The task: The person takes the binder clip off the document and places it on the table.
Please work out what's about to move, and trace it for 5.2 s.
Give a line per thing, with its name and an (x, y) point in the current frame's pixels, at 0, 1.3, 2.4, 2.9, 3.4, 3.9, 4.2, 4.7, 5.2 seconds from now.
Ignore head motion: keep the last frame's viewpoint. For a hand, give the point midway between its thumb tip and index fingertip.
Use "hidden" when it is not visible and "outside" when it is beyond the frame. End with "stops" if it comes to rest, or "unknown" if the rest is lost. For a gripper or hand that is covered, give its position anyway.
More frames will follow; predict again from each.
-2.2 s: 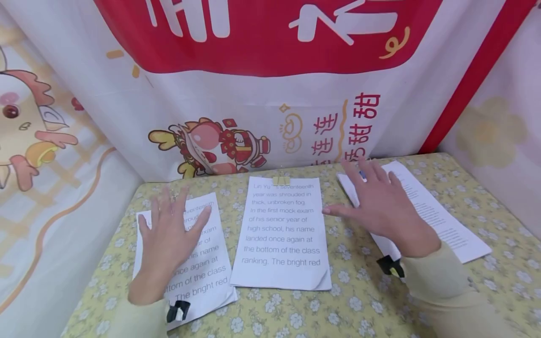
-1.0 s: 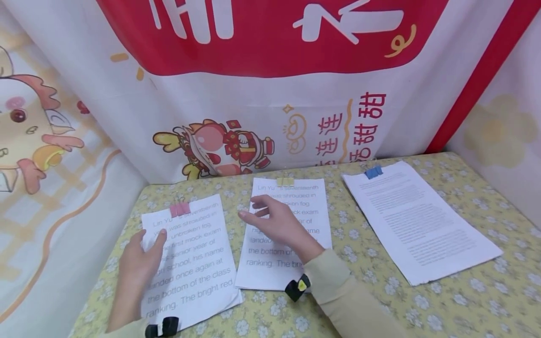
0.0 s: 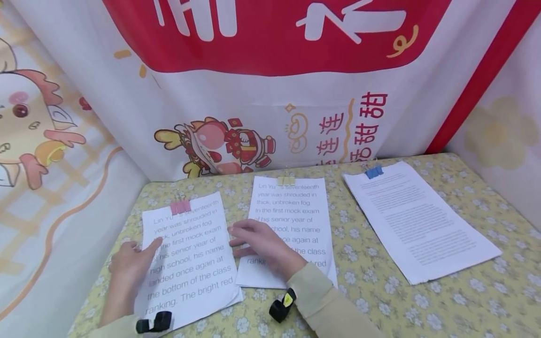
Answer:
large-print paper document: (190, 260) (188, 261) (185, 250) (176, 248) (190, 246) (209, 241) (230, 239) (271, 232) (291, 228)
pink binder clip: (180, 207) (181, 204) (178, 186) (168, 183) (181, 183) (199, 180) (217, 178) (254, 172) (276, 169)
right hand: (227, 227) (224, 232) (228, 228) (221, 230) (231, 223) (241, 216) (259, 209) (297, 204) (318, 203)

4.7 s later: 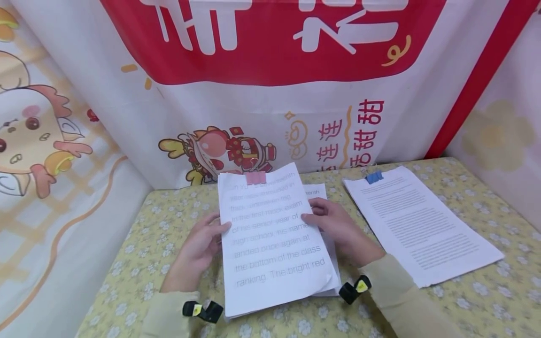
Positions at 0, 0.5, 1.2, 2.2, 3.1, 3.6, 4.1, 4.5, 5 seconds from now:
large-print paper document: (272, 237) (292, 233) (304, 229) (302, 233) stops
pink binder clip: (255, 177) (277, 174) (291, 170) (289, 173) (285, 173) (288, 174) stops
left hand: (226, 215) (248, 211) (259, 205) (252, 184) (249, 183) (250, 183) (252, 184) stops
right hand: (298, 209) (318, 208) (331, 210) (329, 214) (323, 177) (281, 156) stops

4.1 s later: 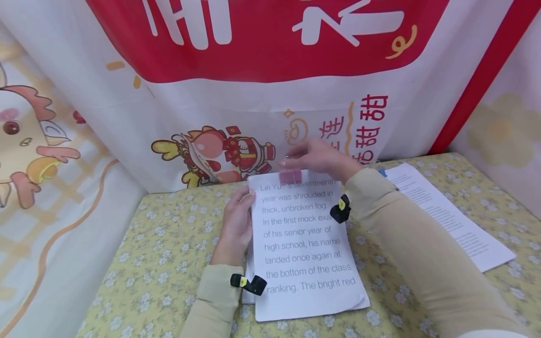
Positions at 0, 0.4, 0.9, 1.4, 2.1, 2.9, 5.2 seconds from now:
large-print paper document: (302, 241) (303, 239) (303, 240) (301, 241) (297, 240) (268, 237) (191, 262)
pink binder clip: (290, 176) (290, 175) (291, 174) (300, 155) (343, 163) (376, 176) hidden
left hand: (251, 186) (252, 190) (252, 190) (251, 192) (247, 192) (215, 192) (146, 224)
right hand: (279, 159) (280, 159) (282, 156) (297, 136) (340, 143) (369, 152) unknown

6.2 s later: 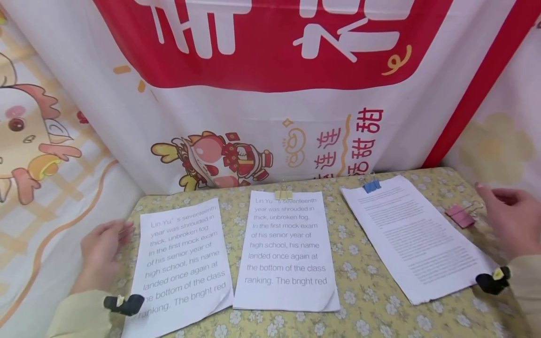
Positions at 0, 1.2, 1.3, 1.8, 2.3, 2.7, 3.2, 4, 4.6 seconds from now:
large-print paper document: (287, 248) (287, 248) (287, 248) (287, 248) (289, 249) (290, 249) (291, 250) (293, 248) (292, 235)
yellow binder clip: (283, 194) (283, 194) (283, 194) (283, 194) (284, 195) (284, 195) (283, 195) (285, 193) (281, 173)
left hand: (127, 220) (237, 213) (242, 216) (245, 219) (244, 217) (246, 219) (244, 219) (252, 220) (249, 211)
right hand: (471, 192) (333, 201) (330, 204) (324, 213) (322, 218) (322, 217) (322, 216) (322, 218) (325, 211)

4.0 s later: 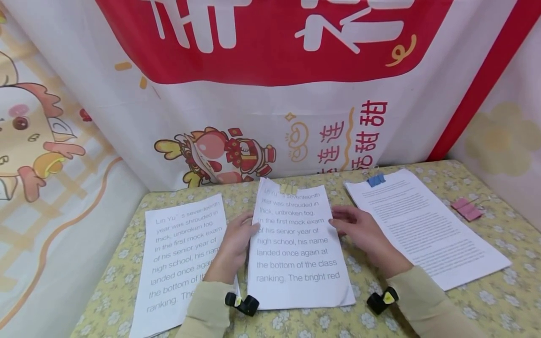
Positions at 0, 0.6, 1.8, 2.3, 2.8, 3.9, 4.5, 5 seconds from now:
large-print paper document: (297, 243) (296, 231) (292, 237) (293, 240) (300, 246) stops
yellow binder clip: (288, 189) (284, 168) (273, 175) (277, 178) (284, 185) (285, 186) (284, 183) (291, 172)
left hand: (255, 216) (253, 207) (239, 199) (243, 202) (249, 206) stops
right hand: (326, 213) (328, 206) (324, 211) (327, 206) (300, 177) (278, 173) (279, 170) (290, 160)

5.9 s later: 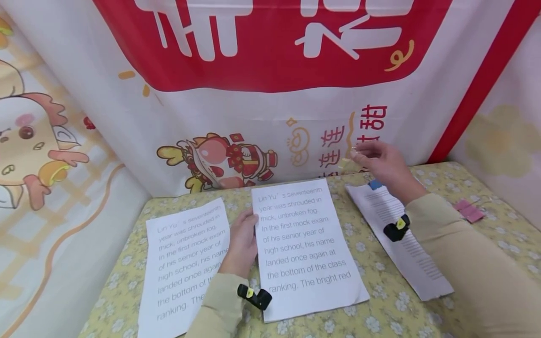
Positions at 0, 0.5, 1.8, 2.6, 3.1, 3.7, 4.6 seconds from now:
small-print document with blue clip: (404, 239) (404, 239) (404, 239) (404, 239) (404, 239) (428, 232) (424, 222)
yellow binder clip: (347, 165) (391, 167) (448, 193) hidden hidden hidden hidden
left hand: (255, 209) (255, 209) (280, 202) (337, 212) (354, 220) (360, 220) (349, 214)
right hand: (347, 150) (394, 152) (447, 181) (447, 176) (428, 199) (421, 205) (420, 194)

